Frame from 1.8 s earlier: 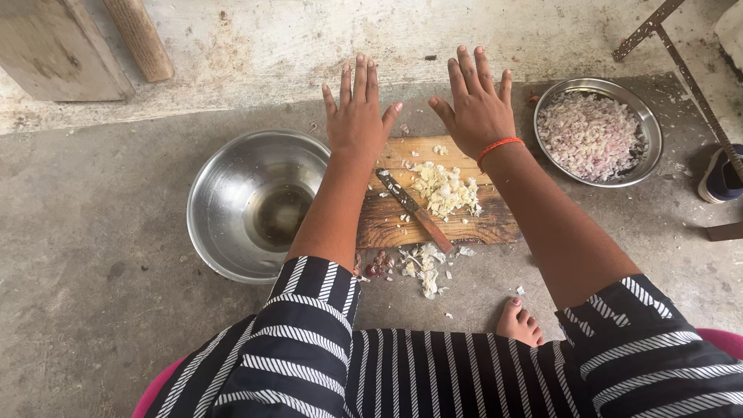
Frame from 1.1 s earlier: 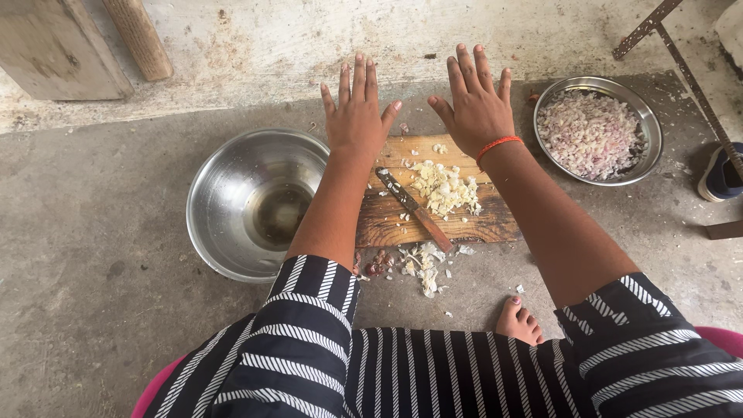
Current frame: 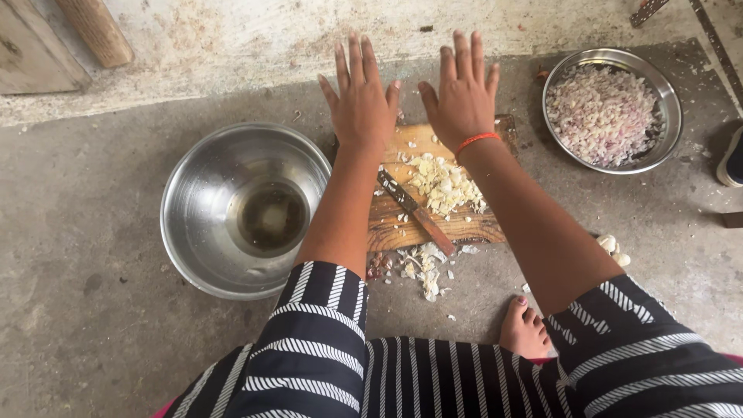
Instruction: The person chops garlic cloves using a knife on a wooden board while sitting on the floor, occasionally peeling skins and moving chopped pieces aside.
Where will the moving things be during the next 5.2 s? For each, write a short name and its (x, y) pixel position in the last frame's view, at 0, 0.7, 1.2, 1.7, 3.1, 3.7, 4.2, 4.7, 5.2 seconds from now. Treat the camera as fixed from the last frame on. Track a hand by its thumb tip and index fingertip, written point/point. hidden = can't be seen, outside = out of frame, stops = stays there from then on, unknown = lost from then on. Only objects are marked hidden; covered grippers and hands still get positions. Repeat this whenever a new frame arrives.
knife with wooden handle: (416, 211) (402, 190) (399, 185) (429, 148) (472, 229) (548, 203) (427, 142) (408, 159) (415, 175)
small white garlic bulb: hidden (550, 221) (550, 221) (550, 221) (550, 221) hidden hidden (390, 188) (396, 187)
left hand: (398, 83)/(363, 40) (342, 129)/(349, 139) (351, 143)/(346, 145) (386, 140)/(379, 150) (444, 211)/(438, 194) (409, 166)/(408, 163) (409, 170)/(413, 153) (388, 177)/(388, 160) (394, 177)/(393, 161)
right hand: (423, 84)/(448, 48) (402, 203)/(419, 188) (409, 213)/(417, 191) (430, 162)/(445, 162) (473, 244)/(484, 235) (538, 224)/(556, 222) (424, 173)/(431, 177) (412, 177)/(414, 190) (420, 193)/(425, 210)

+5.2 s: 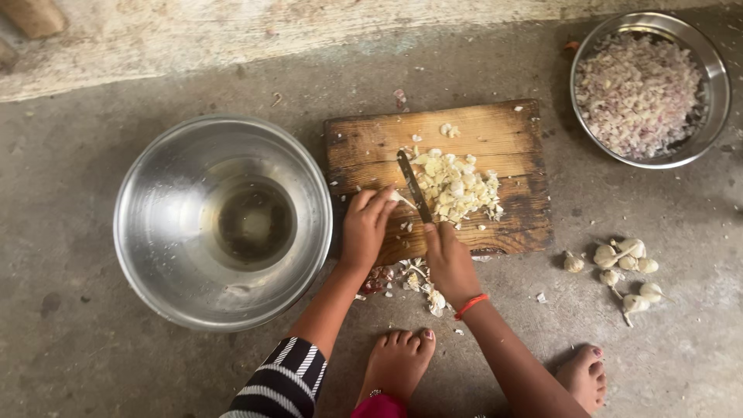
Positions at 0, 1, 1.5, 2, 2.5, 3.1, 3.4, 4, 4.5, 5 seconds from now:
knife with wooden handle: (421, 207) (420, 208) (412, 222) (410, 216) (414, 220) (404, 227) (400, 219) (431, 219) (409, 169) (407, 258)
right hand: (427, 226)/(431, 242) (436, 224)/(427, 238) (413, 250)/(425, 255) (409, 238)/(422, 245) (413, 244)/(424, 251) (400, 249)/(412, 253) (395, 244)/(407, 248) (417, 253)/(434, 257) (400, 203)/(403, 201) (416, 298)/(422, 286)

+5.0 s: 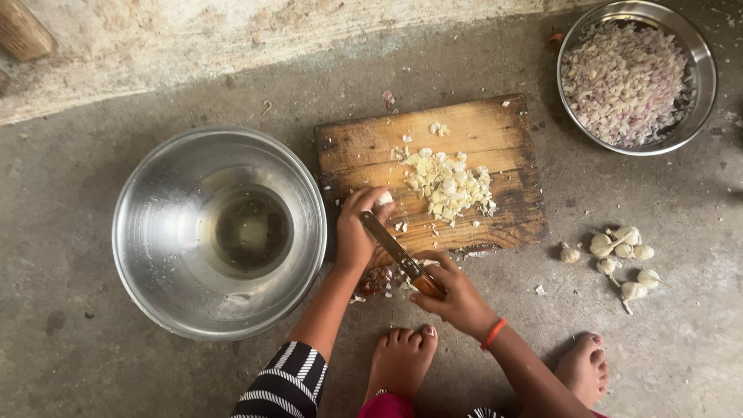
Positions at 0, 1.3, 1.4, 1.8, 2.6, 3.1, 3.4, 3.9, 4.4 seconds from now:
knife with wooden handle: (402, 257) (406, 224) (406, 212) (405, 214) (399, 203) (398, 202) (397, 205) (417, 248) (405, 215)
right hand: (412, 296)/(418, 284) (400, 242)/(414, 246) (401, 238)/(414, 243) (403, 238)/(416, 245) (394, 228)/(407, 235) (395, 227)/(408, 232) (395, 230)/(407, 236) (420, 277)/(433, 282) (404, 242)/(418, 249)

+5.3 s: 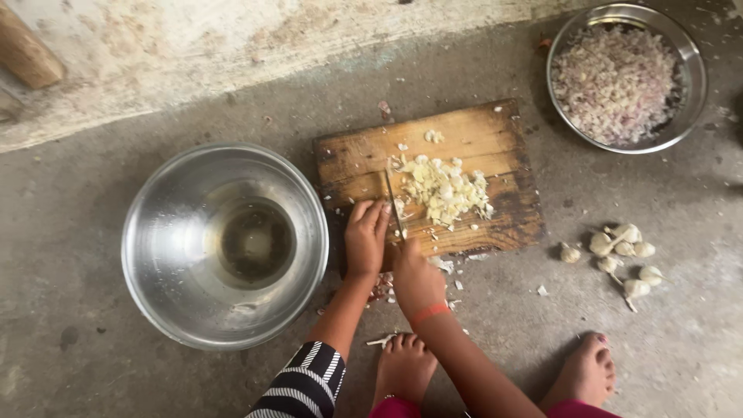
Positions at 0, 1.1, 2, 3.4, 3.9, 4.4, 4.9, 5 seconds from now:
knife with wooden handle: (398, 223) (414, 228) (414, 233) (427, 253) (397, 214) (402, 230) stops
left hand: (386, 206)/(383, 198) (382, 208)/(386, 191) (387, 214)/(384, 202) (386, 216)/(386, 214) stops
right hand: (393, 247)/(408, 250) (412, 254)/(424, 259) (412, 262)/(425, 267) (423, 282)/(438, 286) (398, 241)/(411, 245) (408, 260)/(420, 261) (409, 263)/(422, 269) (404, 260)/(417, 265)

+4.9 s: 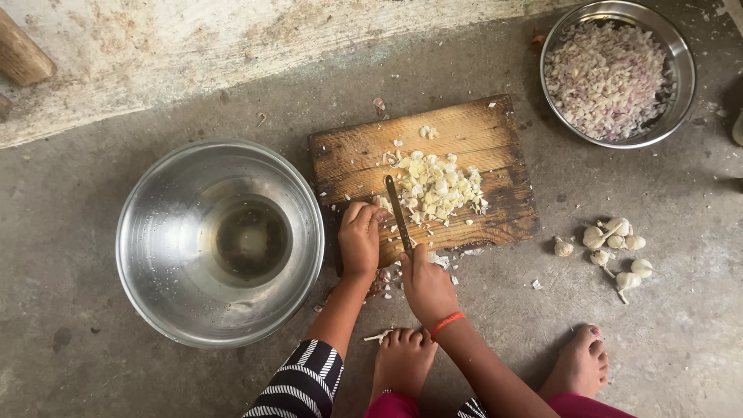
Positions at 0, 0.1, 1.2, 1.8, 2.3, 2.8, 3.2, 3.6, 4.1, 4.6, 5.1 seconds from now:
knife with wooden handle: (402, 228) (399, 228) (400, 239) (398, 232) (418, 275) (407, 225) (404, 228) (390, 210) (399, 235) (403, 225) (397, 233)
left hand: (381, 212)/(382, 210) (380, 210)/(380, 208) (379, 209)/(379, 209) (382, 213)/(383, 214) (382, 212)/(380, 211) (392, 212)/(381, 195) stops
right hand: (404, 258)/(418, 263) (400, 255)/(413, 259) (401, 262)/(416, 265) (398, 262)/(412, 265) (417, 299)/(432, 302) (406, 256)/(418, 261) (406, 257)/(419, 262) (393, 242)/(407, 242) (403, 262)/(415, 259) stops

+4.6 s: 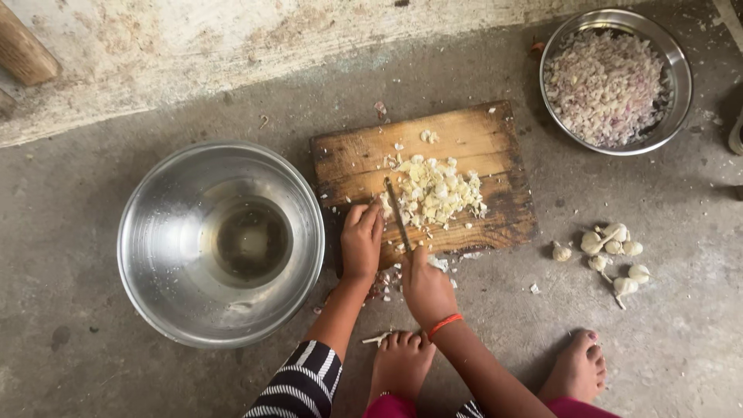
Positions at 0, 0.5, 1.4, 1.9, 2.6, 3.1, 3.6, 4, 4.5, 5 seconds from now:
knife with wooden handle: (403, 230) (398, 237) (402, 247) (401, 247) (426, 243) (440, 232) (424, 243) (440, 225) (488, 217) (485, 217)
left hand: (380, 216)/(380, 198) (379, 214)/(380, 197) (380, 216)/(380, 202) (381, 218)/(380, 205) (376, 209)/(377, 197) (380, 209)/(377, 196) (381, 211)/(377, 197) (417, 197)/(388, 167) (433, 188)/(435, 181) (400, 202)/(398, 182)
right hand: (405, 262)/(417, 264) (400, 262)/(414, 263) (398, 268)/(413, 265) (399, 269)/(416, 273) (426, 268)/(437, 273) (443, 257)/(456, 263) (434, 273)/(447, 281) (442, 251)/(456, 256) (489, 243)/(484, 252) (484, 243)/(482, 256)

